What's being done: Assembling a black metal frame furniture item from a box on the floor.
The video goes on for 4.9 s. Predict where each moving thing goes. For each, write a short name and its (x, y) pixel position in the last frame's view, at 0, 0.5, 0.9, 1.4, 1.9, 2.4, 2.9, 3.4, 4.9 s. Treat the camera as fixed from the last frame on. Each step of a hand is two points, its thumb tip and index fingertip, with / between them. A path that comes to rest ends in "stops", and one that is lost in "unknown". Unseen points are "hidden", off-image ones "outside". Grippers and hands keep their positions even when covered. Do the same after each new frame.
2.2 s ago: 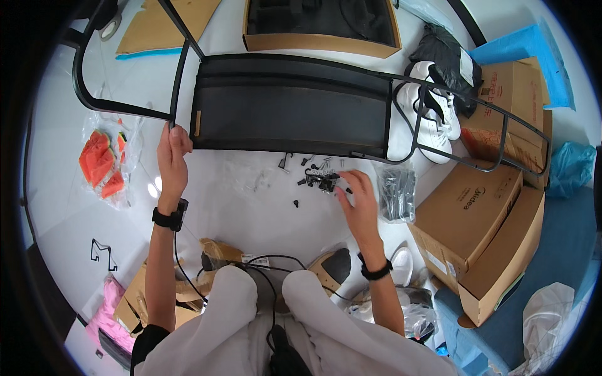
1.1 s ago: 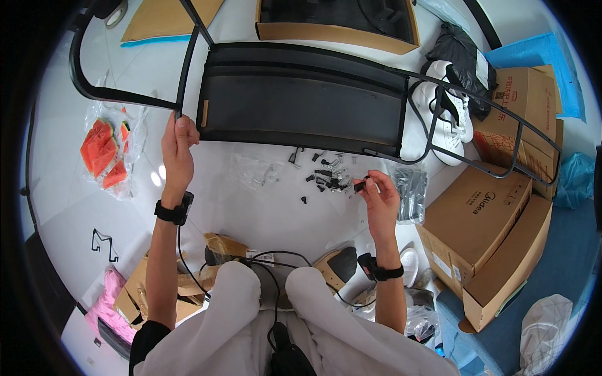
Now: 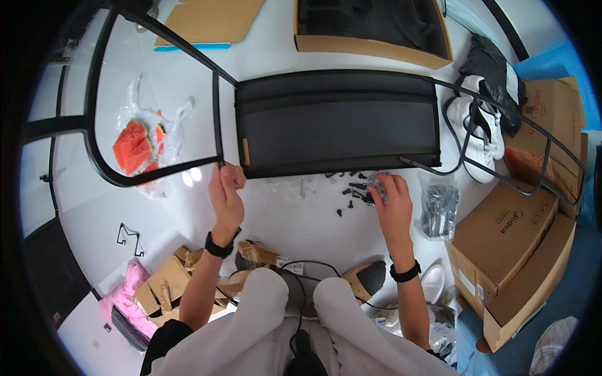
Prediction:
black metal side frame: (99, 80) (116, 87) (157, 72) (320, 13) outside (369, 5) (388, 14) (354, 36) (396, 226)
narrow black shelf panel: (339, 133) (339, 133) (339, 133) (339, 133) (339, 133) (339, 133) (349, 132) (337, 138) (349, 167)
wide black shelf panel: (339, 115) (339, 115) (339, 115) (339, 115) (339, 115) (339, 115) (336, 116) (323, 122) (346, 147)
small black screw: (379, 191) (375, 190) (357, 187) hidden hidden hidden hidden hidden hidden
left hand: (224, 166)/(232, 180) (229, 174)/(238, 183) (239, 173)/(246, 178) (254, 171)/(251, 171) (260, 169)/(254, 164) (272, 177)/(266, 169) (260, 135)/(246, 111) (248, 133)/(229, 106) (235, 189)/(197, 150)
right hand: (377, 189)/(380, 179) (377, 186)/(377, 181) (365, 187)/(364, 179) (297, 144)/(285, 135) (261, 96)/(251, 98) (243, 106)/(262, 114) (257, 105)/(265, 116) (244, 115)/(249, 129) (335, 227)/(348, 210)

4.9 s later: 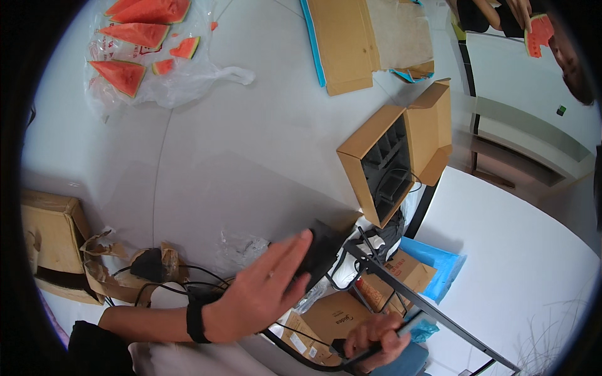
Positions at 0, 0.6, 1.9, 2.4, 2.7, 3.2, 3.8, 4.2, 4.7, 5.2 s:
black metal side frame: (414, 334) (407, 330) (408, 302) (399, 295) (394, 295) (378, 318) (338, 339) (326, 348) (338, 354) (340, 354)
narrow black shelf panel: (310, 263) (299, 258) (297, 255) (292, 250) (291, 246) (296, 250) (296, 261) (294, 266) (301, 273) (295, 271)
wide black shelf panel: (315, 249) (304, 242) (302, 239) (296, 232) (296, 229) (301, 236) (304, 245) (302, 251) (306, 259) (299, 257)
left hand: (300, 276)/(308, 235) (284, 269)/(289, 227) (282, 254)/(289, 211) (284, 241)/(289, 199) (278, 236)/(283, 194) (274, 242)/(277, 200) (292, 244)/(286, 222) (294, 281)/(275, 244) (296, 265)/(285, 252) (278, 263)/(279, 250)
right hand: (378, 328)/(374, 321) (387, 316)/(381, 322) (374, 284)/(366, 299) (360, 268)/(349, 282) (348, 264)/(339, 279) (324, 278)/(318, 297) (315, 324)/(308, 326) (307, 339)/(289, 347) (355, 351)/(354, 346) (387, 348)/(368, 348)

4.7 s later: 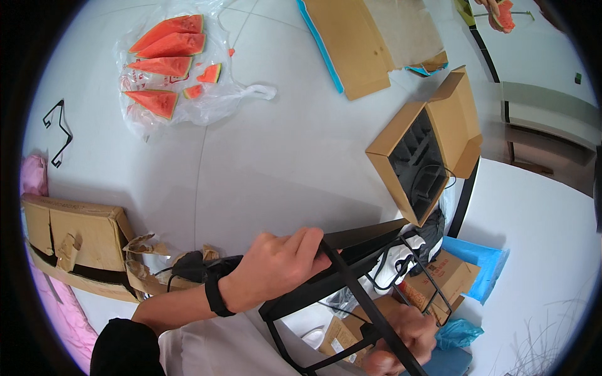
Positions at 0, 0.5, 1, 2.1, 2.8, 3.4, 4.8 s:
black metal side frame: (362, 343) (362, 341) (365, 333) (378, 355) (474, 338) (508, 181) (442, 173)
narrow black shelf panel: (334, 268) (331, 268) (333, 265) (321, 238) (320, 225) (318, 216) (318, 216)
wide black shelf panel: (339, 254) (334, 254) (337, 253) (327, 217) (329, 208) (325, 201) (325, 201)
left hand: (326, 256)/(313, 242) (309, 255)/(309, 241) (312, 254)/(319, 235) (296, 205)/(285, 175) (274, 172)/(270, 147) (394, 273)/(377, 255) (250, 257)/(252, 240)
right hand: (380, 340)/(379, 335) (408, 333)/(393, 337) (411, 329)/(399, 325) (415, 349)/(404, 336) (408, 290)/(393, 300) (456, 250)/(443, 267) (402, 289)/(402, 283)

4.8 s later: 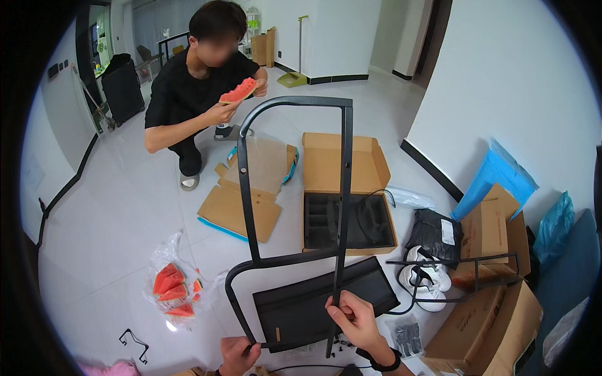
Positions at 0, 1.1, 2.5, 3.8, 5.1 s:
black metal side frame: (293, 230) (340, 282) (329, 284) (321, 279) (347, 257)
narrow black shelf panel: (323, 308) (323, 308) (323, 308) (325, 306) (339, 300)
wide black shelf panel: (320, 296) (320, 296) (320, 296) (321, 296) (335, 290)
left hand: (254, 347)/(252, 340) (299, 346)/(300, 337) (286, 347)/(287, 339) (290, 350)/(261, 327) (293, 346)/(264, 319)
right hand: (329, 308)/(330, 304) (275, 256)/(278, 263) (265, 264)/(269, 272) (261, 274)/(264, 276) (273, 301)/(270, 293)

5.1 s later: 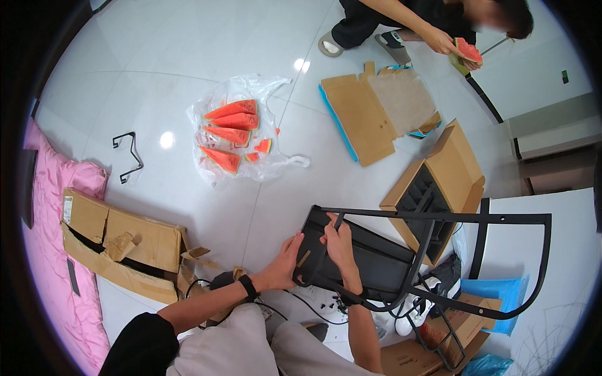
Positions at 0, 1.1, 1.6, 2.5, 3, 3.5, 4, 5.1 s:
black metal side frame: (421, 254) (416, 278) (483, 287) (485, 331) (484, 329) (473, 327) (470, 329) (446, 339)
narrow black shelf panel: (357, 263) (356, 264) (365, 279) (400, 333) (405, 327) (400, 321) (404, 320) (394, 303)
wide black shelf panel: (361, 252) (361, 251) (371, 270) (396, 320) (401, 315) (397, 306) (401, 306) (404, 291)
left hand: (300, 276)/(301, 234) (308, 239)/(308, 228) (326, 256)/(335, 241) (379, 345)/(413, 307) (383, 347)/(405, 316) (379, 341)/(402, 305) (370, 338)/(401, 303) (345, 304)/(385, 259)
right hand: (327, 226)/(326, 214) (325, 231)/(325, 215) (363, 275)/(355, 245) (468, 344)/(421, 307) (484, 303)/(433, 304) (463, 297)/(426, 301) (460, 299)/(428, 302) (443, 317)/(406, 317)

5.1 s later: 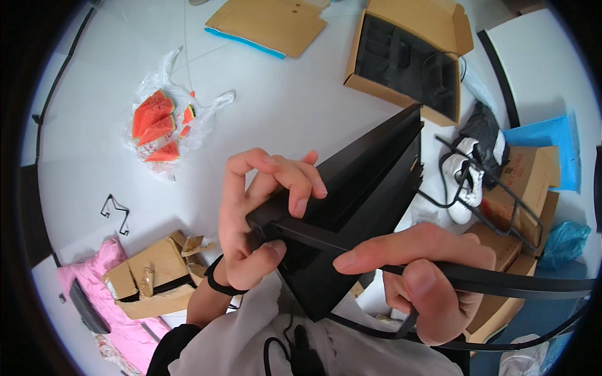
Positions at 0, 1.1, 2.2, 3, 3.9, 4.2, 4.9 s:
black metal side frame: (461, 305) (433, 290) (438, 318) (426, 277) (438, 288) (447, 281) (437, 291)
narrow black shelf panel: (348, 221) (326, 208) (360, 181) (358, 178) (351, 186) (364, 179) (371, 180)
wide black shelf panel: (339, 197) (320, 187) (354, 164) stops
left hand: (272, 247)/(270, 157) (260, 193)/(273, 153) (269, 189)/(263, 157) (263, 174)/(260, 158) (300, 181)/(300, 176) (299, 182)/(306, 168) (301, 192)/(308, 182)
right hand: (432, 250)/(358, 254) (387, 217)/(338, 222) (329, 217)/(303, 208) (281, 185)/(274, 183) (447, 221)/(426, 208) (450, 222)/(431, 209) (457, 239)/(437, 222)

